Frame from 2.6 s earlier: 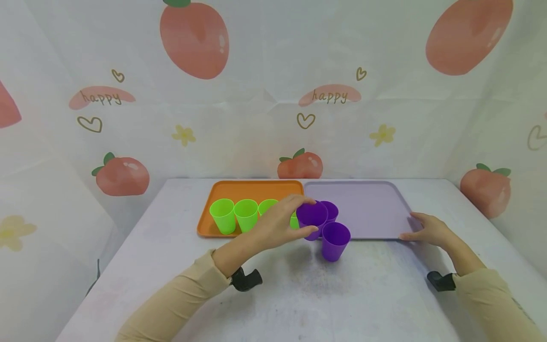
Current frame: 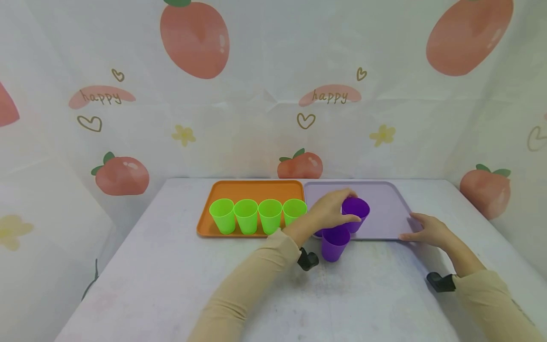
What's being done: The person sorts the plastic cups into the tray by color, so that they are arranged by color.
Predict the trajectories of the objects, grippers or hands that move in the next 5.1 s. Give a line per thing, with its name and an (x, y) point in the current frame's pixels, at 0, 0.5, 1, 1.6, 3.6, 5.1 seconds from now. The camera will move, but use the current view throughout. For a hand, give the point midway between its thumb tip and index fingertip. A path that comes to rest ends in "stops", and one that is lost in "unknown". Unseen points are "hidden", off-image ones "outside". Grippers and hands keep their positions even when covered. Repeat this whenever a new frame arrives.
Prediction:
left hand: (358, 210) (355, 212) (354, 212) (345, 215) (335, 239) (336, 249)

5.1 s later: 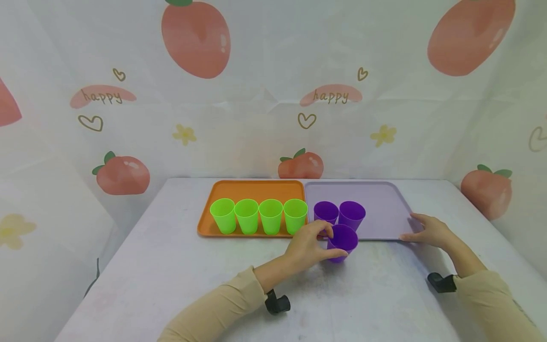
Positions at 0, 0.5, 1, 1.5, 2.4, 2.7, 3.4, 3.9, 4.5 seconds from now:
purple plastic cup: (342, 243) (346, 249) (346, 247) (347, 248) (353, 242) (359, 235) (374, 225) (383, 220) (390, 215)
left hand: (337, 249) (339, 255) (342, 249) (348, 242) (356, 238) (362, 230) (378, 222) (387, 216) (393, 212)

